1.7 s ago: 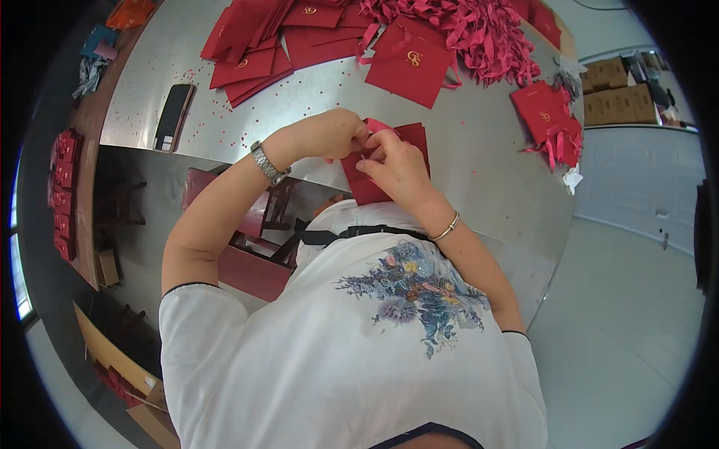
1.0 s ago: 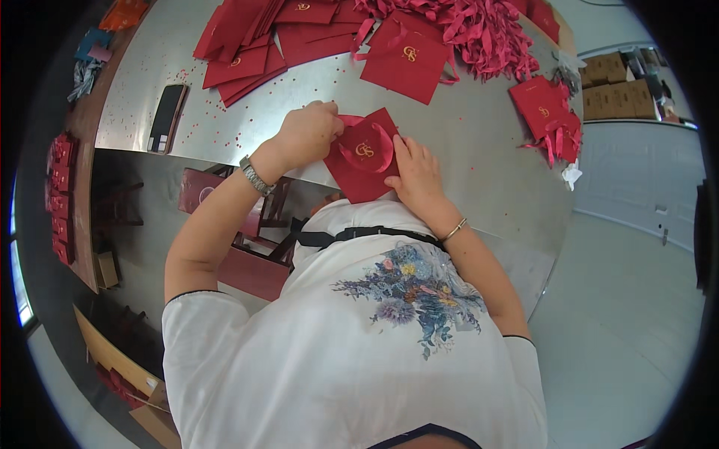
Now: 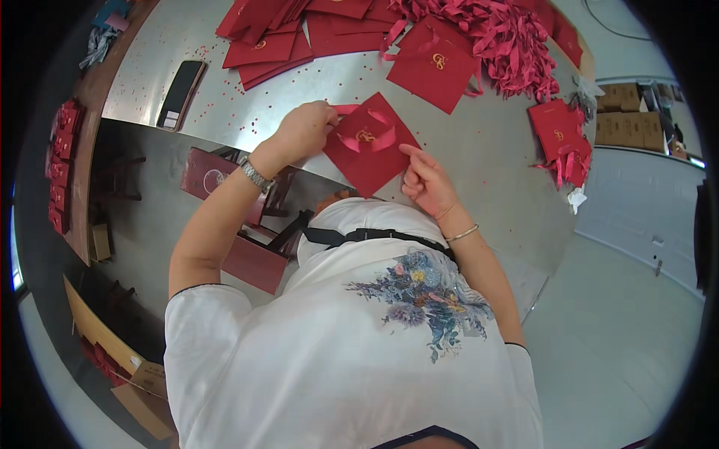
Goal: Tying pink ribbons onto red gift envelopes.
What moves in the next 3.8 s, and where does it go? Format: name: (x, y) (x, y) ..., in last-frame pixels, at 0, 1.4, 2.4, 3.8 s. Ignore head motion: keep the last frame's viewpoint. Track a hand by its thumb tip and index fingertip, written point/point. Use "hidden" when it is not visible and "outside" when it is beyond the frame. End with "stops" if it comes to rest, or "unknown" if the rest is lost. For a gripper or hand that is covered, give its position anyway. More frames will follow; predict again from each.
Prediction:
red gift envelope with gold logo: (370, 145) (385, 155) (369, 147) (380, 150)
pink ribbon: (368, 143) (322, 116) (322, 116) (342, 117)
clear plastic cup: (215, 182) (217, 185) (216, 188) (561, 264)
left hand: (328, 129)/(332, 127) (216, 193)/(194, 181) (228, 195)/(198, 165) (358, 138)/(347, 106)
right hand: (412, 157)/(400, 153) (391, 177)/(403, 160) (376, 175)/(383, 158) (533, 274)/(546, 283)

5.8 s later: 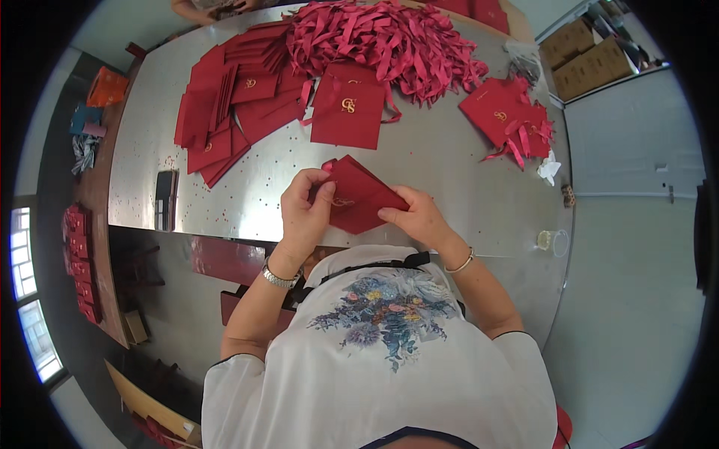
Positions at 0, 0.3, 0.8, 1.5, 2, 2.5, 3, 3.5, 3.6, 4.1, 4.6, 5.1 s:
red gift envelope with gold logo: (359, 196) (359, 175) (358, 194) (358, 200) (358, 203) (360, 206) (362, 205) (358, 205) (357, 204) (371, 209) (377, 208) (383, 208)
pink ribbon: (328, 166) (335, 142) (330, 152) (330, 152) (330, 152) (342, 161) (336, 161) (330, 160) (330, 160) (353, 164) stops
pink ribbon: hidden hidden (396, 102) (398, 132) (397, 135) (398, 140) (401, 142) (399, 140) (401, 140) (401, 143) (402, 194) (405, 193)
left hand: (331, 184)/(328, 178) (288, 173)/(281, 157) (338, 179)/(332, 166) (349, 181)/(345, 168) (349, 181)/(348, 170) (349, 175)/(353, 170) (355, 182)/(356, 179) (340, 181)/(341, 179) (344, 181)/(346, 179) (358, 182)/(361, 181) (331, 173)/(330, 158) (357, 201)/(358, 180)
right hand: (384, 206)/(379, 182) (366, 216)/(361, 193) (396, 130)/(396, 129) (365, 174)/(368, 171) (362, 174)/(366, 175) (364, 182)/(368, 180) (373, 208)/(381, 173) (373, 210)/(380, 175) (373, 209)/(382, 170) (375, 186)/(368, 176) (390, 177)/(388, 175) (400, 177)/(393, 173)

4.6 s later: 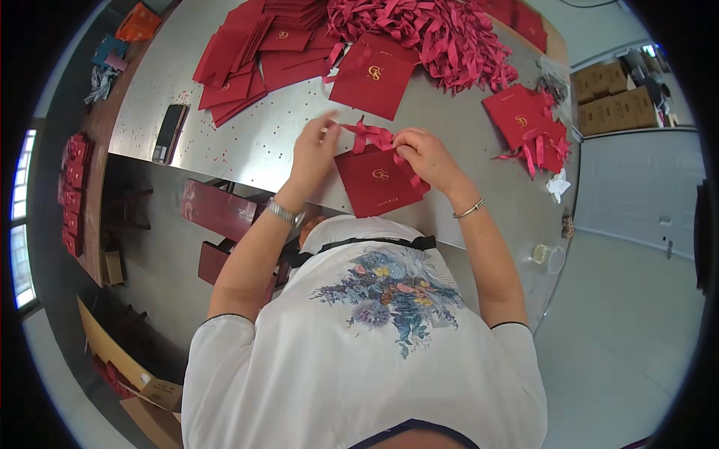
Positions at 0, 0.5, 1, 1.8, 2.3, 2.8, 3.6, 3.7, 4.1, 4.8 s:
pink ribbon: (409, 171) (411, 172) (407, 169) (433, 180) (396, 156) (361, 166) (395, 155) stops
left hand: (342, 134)/(343, 121) (361, 169)/(366, 148) (351, 164)/(346, 157) (352, 168)/(356, 161) (354, 165)/(357, 162) unknown
right hand: (400, 151)/(398, 149) (410, 155)/(403, 150) (423, 190)/(430, 186) (458, 210)/(458, 198) (378, 169)/(387, 175) (366, 161)/(374, 161) (367, 168)/(370, 169) (366, 169)/(370, 169) (364, 166)/(368, 165) (364, 162)/(368, 163)

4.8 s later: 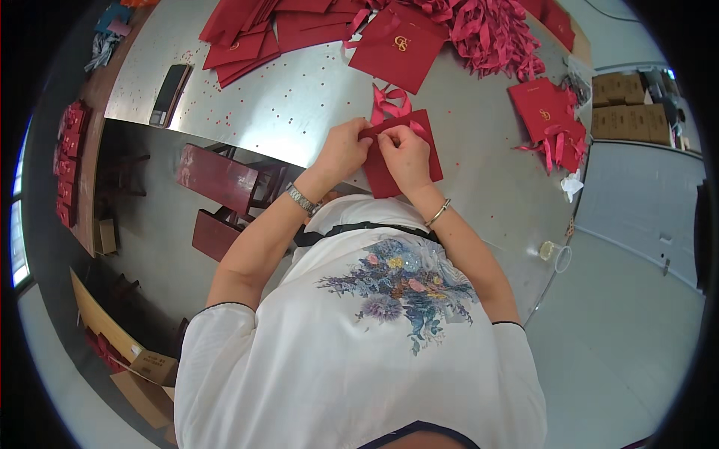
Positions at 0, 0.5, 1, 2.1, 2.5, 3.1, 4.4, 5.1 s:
red gift envelope with gold logo: (386, 158) (396, 151) (404, 149) (405, 155) (387, 153) (390, 150) (390, 149) (400, 147)
pink ribbon: (391, 102) (391, 102) (391, 102) (391, 102) (391, 102) (391, 102) (379, 91) (391, 93)
pink ribbon: (417, 128) (414, 125) (413, 127) (410, 139) (396, 160) (393, 155) (366, 135) (342, 110)
left hand: (368, 140)/(370, 129) (367, 142)/(369, 130) (364, 145)/(363, 132) (357, 142)/(361, 139) (346, 139)/(350, 136) (346, 140)/(349, 136) (357, 90)/(360, 90) (356, 143)/(346, 139)
right hand: (382, 136)/(385, 137) (376, 136)/(381, 136) (373, 137)/(379, 138) (375, 168)/(379, 152) (416, 153)/(417, 157) (404, 150)/(402, 167) (386, 158)/(379, 156) (381, 163)/(375, 160)

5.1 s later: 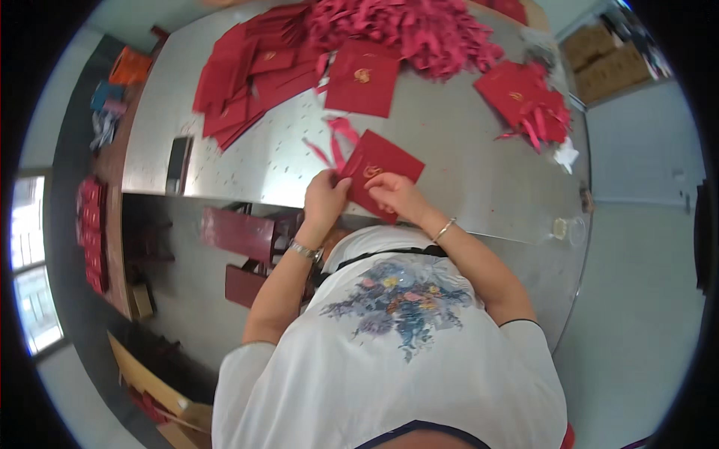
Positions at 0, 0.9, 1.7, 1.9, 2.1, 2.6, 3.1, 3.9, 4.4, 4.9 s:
red gift envelope with gold logo: (380, 172) (485, 90) (520, 110) (523, 109) (526, 104) (515, 116) (506, 115) (513, 113) stops
pink ribbon: (342, 129) (556, 107) hidden hidden hidden hidden hidden hidden hidden hidden
pink ribbon: (324, 154) (523, 124) hidden hidden hidden hidden hidden hidden hidden hidden
red gift envelope with gold logo: (362, 82) (362, 82) (362, 82) (362, 82) (362, 82) (362, 82) (362, 82) (365, 143) (374, 159) (376, 168)
pink ribbon: hidden hidden hidden hidden hidden hidden (321, 75) (321, 75) (315, 74) (345, 82)
stack of ribboned red envelopes: (521, 99) (521, 99) (521, 99) (521, 98) (518, 93) (507, 102) (504, 101) (509, 97) stops
left hand: (344, 179)/(336, 178) (352, 174)/(352, 165) (337, 184)/(340, 179) (337, 187)/(339, 181) (333, 190)/(335, 185) (336, 191)/(337, 184) (340, 191)/(342, 182) (341, 181)/(341, 171) (368, 155)/(366, 135) (371, 160)/(369, 142)
right hand: (369, 191)/(365, 190) (493, 105)/(496, 100) (534, 127)/(534, 133) (530, 121)/(529, 125) (540, 119)/(541, 120) (530, 124)/(529, 123) (534, 125)/(545, 131) (394, 156)/(396, 130) (380, 71)/(372, 63) (402, 120)/(401, 117)

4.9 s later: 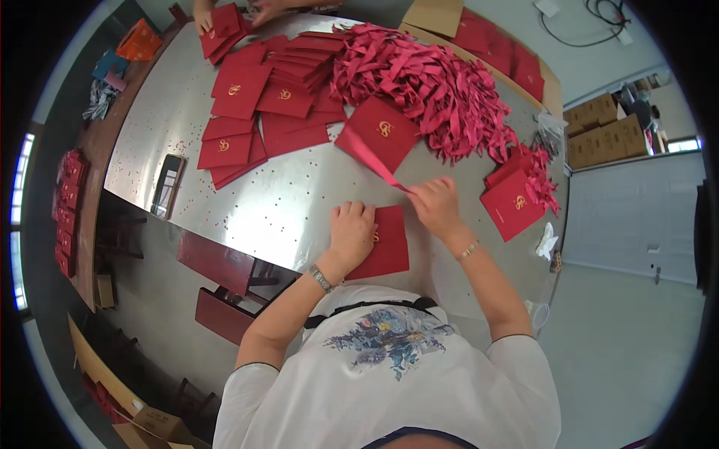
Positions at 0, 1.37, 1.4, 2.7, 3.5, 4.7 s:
red gift envelope with gold logo: (376, 241) (370, 268) (370, 268) (382, 273) (356, 256) (364, 250)
pink ribbon: (373, 161) (459, 287) (459, 287) (461, 279) (457, 272) (446, 277)
left hand: (371, 228)/(373, 209) (367, 245)/(370, 235) (368, 245)/(372, 235) (385, 240)/(387, 235) (357, 219)/(356, 221) (346, 234)/(350, 227)
right hand: (411, 198)/(411, 194) (388, 248)/(390, 246) (388, 248)/(391, 245) (391, 242)/(393, 242) (377, 243)/(382, 230) (393, 240)/(398, 231)

